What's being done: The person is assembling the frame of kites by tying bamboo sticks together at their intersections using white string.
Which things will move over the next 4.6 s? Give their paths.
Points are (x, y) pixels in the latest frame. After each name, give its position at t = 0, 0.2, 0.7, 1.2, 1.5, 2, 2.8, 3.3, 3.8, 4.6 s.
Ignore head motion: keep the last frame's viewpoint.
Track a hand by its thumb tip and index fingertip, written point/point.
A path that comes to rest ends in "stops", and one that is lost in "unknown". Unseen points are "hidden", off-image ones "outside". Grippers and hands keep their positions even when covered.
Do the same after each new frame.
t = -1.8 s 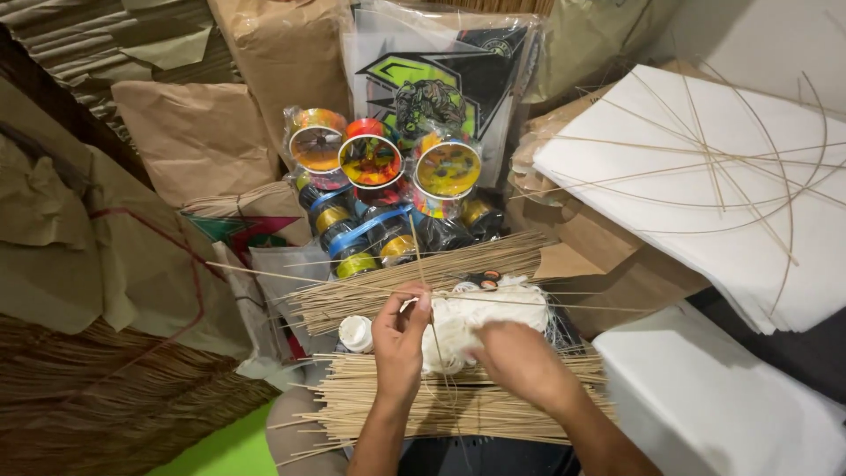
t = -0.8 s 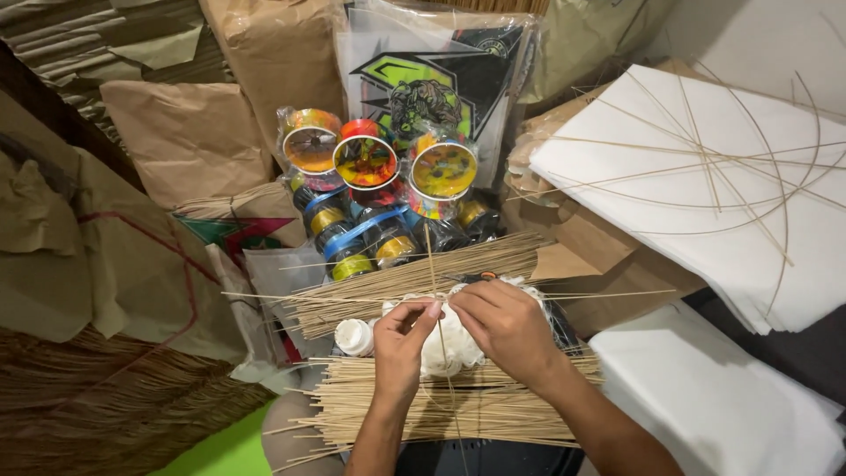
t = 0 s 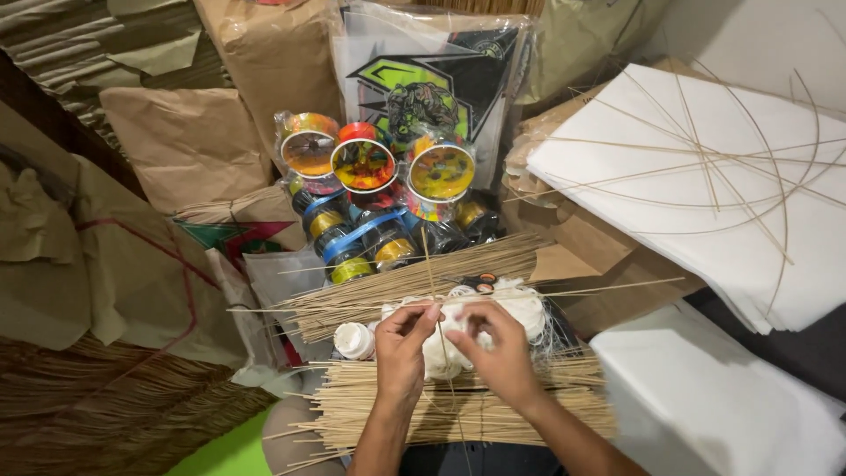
crossed bamboo kite frame: (436, 303) (436, 303) (415, 297) (383, 288) (385, 292) (388, 292) (455, 358) (425, 331) (428, 329) (433, 321)
strand of white string: (446, 331) (442, 318) (456, 302) (473, 291) (490, 266) (487, 218) (487, 223) (459, 277) (433, 326) (438, 313)
left hand: (436, 309)/(438, 306) (435, 310)/(434, 305) (415, 296)/(418, 297) (384, 289)/(382, 290) (389, 296)/(389, 294) (393, 292)/(394, 289) (452, 362)/(456, 360) (422, 336)/(426, 338) (428, 336)/(431, 335) (429, 326)/(431, 326)
right hand: (447, 332)/(451, 321) (445, 322)/(445, 314) (485, 305)/(483, 312) (567, 294)/(552, 288) (608, 245)/(594, 244) (586, 153)/(589, 151) (525, 80)/(518, 85) (491, 248)/(473, 230) (432, 327)/(425, 317) (439, 307)/(439, 312)

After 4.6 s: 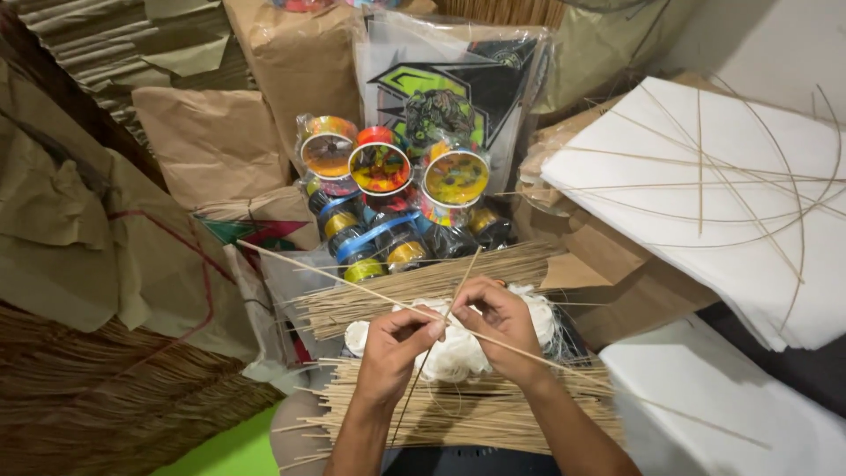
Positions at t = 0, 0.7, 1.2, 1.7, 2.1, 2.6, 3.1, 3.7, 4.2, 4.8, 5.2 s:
crossed bamboo kite frame: (446, 321) (444, 321) (437, 311) (436, 300) (435, 292) (431, 294) (428, 296) (331, 271) (408, 346) (424, 349) (436, 328)
strand of white string: (451, 313) (449, 315) (446, 313) (443, 308) (442, 304) (438, 308) (435, 311) (437, 297) (487, 266) (449, 295) (442, 324)
left hand: (442, 327)/(443, 327) (442, 325)/(444, 329) (435, 317)/(438, 317) (436, 306)/(437, 301) (434, 295)/(437, 295) (430, 299)/(434, 298) (427, 300)/(431, 298) (330, 278)/(331, 274) (406, 349)/(409, 346) (423, 352)/(428, 354) (434, 333)/(437, 328)
right hand: (453, 307)/(452, 313) (451, 317)/(449, 320) (448, 317)/(448, 318) (446, 313)/(448, 320) (446, 308)/(442, 309) (443, 311)/(438, 310) (439, 314)/(436, 312) (544, 323)/(527, 318) (579, 186)/(569, 187) (492, 278)/(462, 257) (442, 331)/(434, 321)

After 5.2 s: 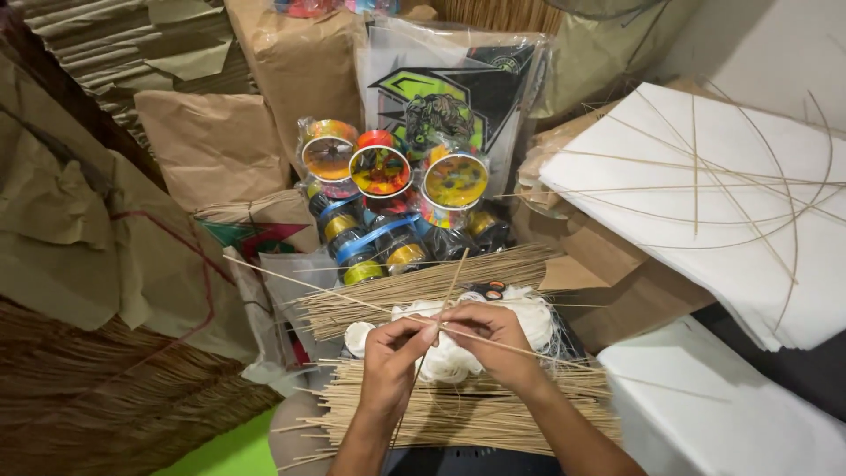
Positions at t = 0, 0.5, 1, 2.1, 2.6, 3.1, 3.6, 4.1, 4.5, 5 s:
crossed bamboo kite frame: (438, 327) (439, 322) (447, 353) (435, 320) (436, 317) (435, 316) (439, 317) stops
strand of white string: (443, 323) (445, 320) (458, 345) (439, 335) (440, 337) (456, 332) (445, 320) stops
left hand: (435, 331)/(438, 327) (436, 329)/(438, 328) (447, 356)/(447, 361) (431, 324)/(435, 321) (434, 323)/(438, 322) (432, 322)/(436, 322) (436, 327)/(441, 324) (441, 329)/(444, 321) stops
right hand: (443, 329)/(435, 320) (452, 325)/(446, 320) (466, 337)/(459, 343) (445, 337)/(437, 337) (444, 340)/(437, 341) (460, 339)/(465, 320) (449, 324)/(446, 319) stops

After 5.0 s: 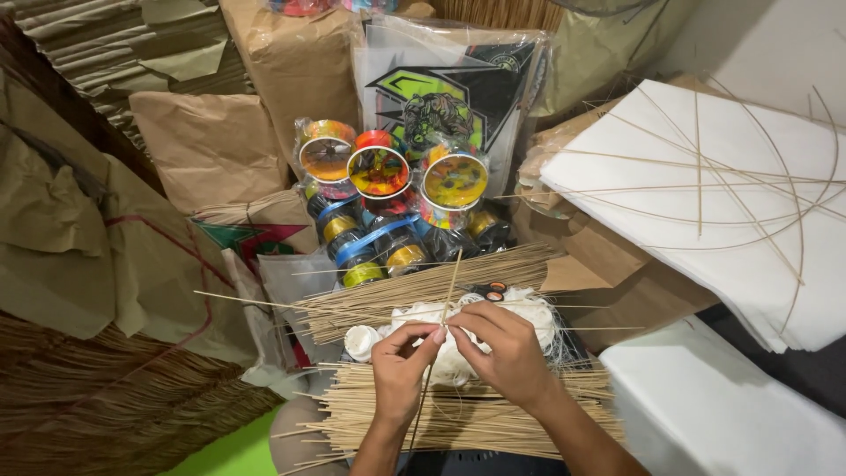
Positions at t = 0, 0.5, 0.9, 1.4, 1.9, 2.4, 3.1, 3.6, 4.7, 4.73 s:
left hand: (444, 334)/(444, 326) (442, 334)/(441, 325) (445, 334)/(444, 326) (446, 335)/(444, 326) (443, 332)/(439, 329) (447, 335)/(446, 325) (445, 329)/(445, 323) (443, 328)/(445, 323) (428, 322)/(434, 322) (429, 322)/(433, 322)

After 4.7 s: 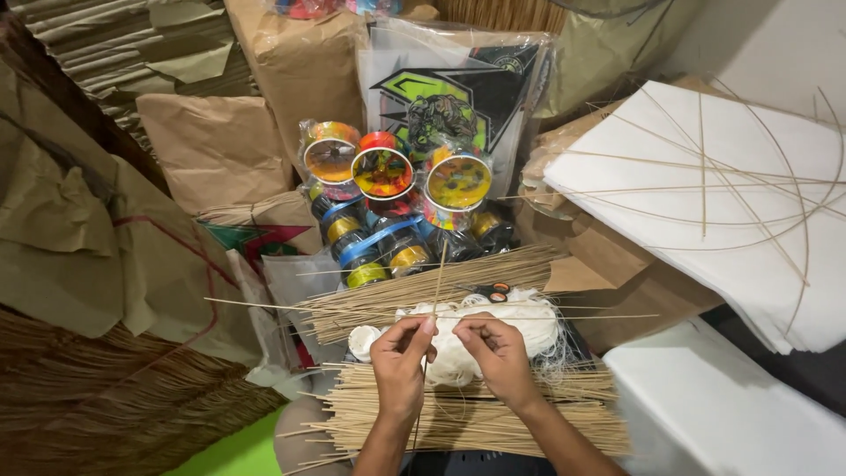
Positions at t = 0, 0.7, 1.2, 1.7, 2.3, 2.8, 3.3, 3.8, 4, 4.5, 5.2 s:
crossed bamboo kite frame: (435, 317) (435, 319) (440, 320) (442, 317) (443, 310) (437, 308) (432, 310) (437, 310) (433, 311) (429, 310) (363, 296)
strand of white string: (452, 329) (440, 340) (447, 322) (447, 321) (449, 321) (451, 342) (439, 326) (442, 332) (441, 330) (437, 331) (474, 309)
left hand: (431, 322)/(436, 322) (432, 325)/(436, 321) (438, 325)/(441, 325) (439, 323)/(445, 324) (440, 317)/(447, 316) (436, 315)/(439, 314) (431, 315)/(436, 315) (434, 316)/(436, 311) (430, 316)/(434, 313) (429, 314)/(432, 313) (363, 301)/(367, 302)
right hand: (459, 332)/(451, 329) (447, 346)/(439, 343) (449, 326)/(447, 316) (450, 322)/(447, 318) (447, 320)/(449, 314) (453, 354)/(453, 353) (440, 333)/(435, 322) (448, 340)/(438, 335) (448, 336)/(440, 333) (448, 341)/(438, 334) (596, 332)/(581, 322)

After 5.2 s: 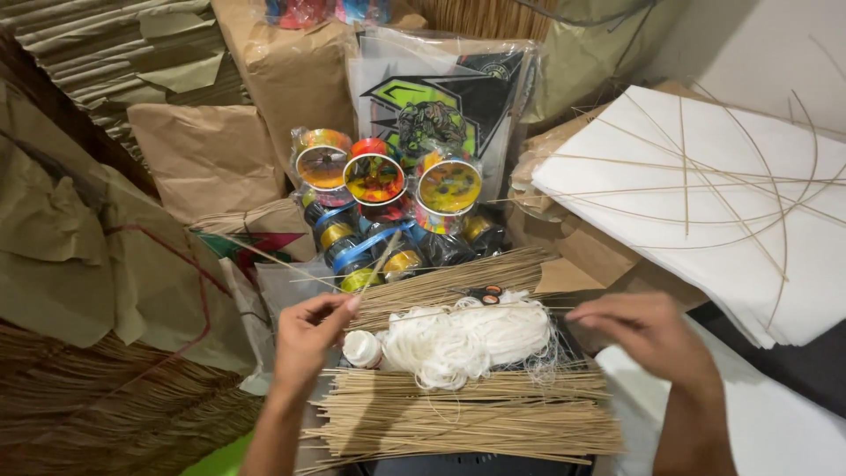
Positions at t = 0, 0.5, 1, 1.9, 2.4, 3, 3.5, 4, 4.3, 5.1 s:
crossed bamboo kite frame: (357, 297) (430, 380) (357, 303) (404, 299) (408, 302) (408, 303) (410, 300) (369, 282) (326, 284) (399, 349)
strand of white string: (465, 308) (478, 281) (418, 305) (412, 311) (414, 314) (415, 314) (417, 315) (405, 315) (425, 315) (431, 313)
left hand: (357, 302)/(360, 304) (428, 379)/(429, 382) (355, 310)/(361, 310) (399, 306)/(405, 303) (404, 309)/(408, 306) (405, 310)/(409, 308) (407, 306)/(413, 305) (372, 290)/(376, 287) (322, 291)/(323, 291) (395, 353)/(400, 356)
right hand: (584, 327)/(569, 318) (526, 190)/(519, 189) (462, 313)/(470, 322) (415, 318)/(412, 305) (421, 322)/(414, 313) (421, 320)/(415, 310) (423, 318)/(418, 311) (441, 347)/(429, 334) (537, 354)/(521, 346) (459, 299)/(430, 283)

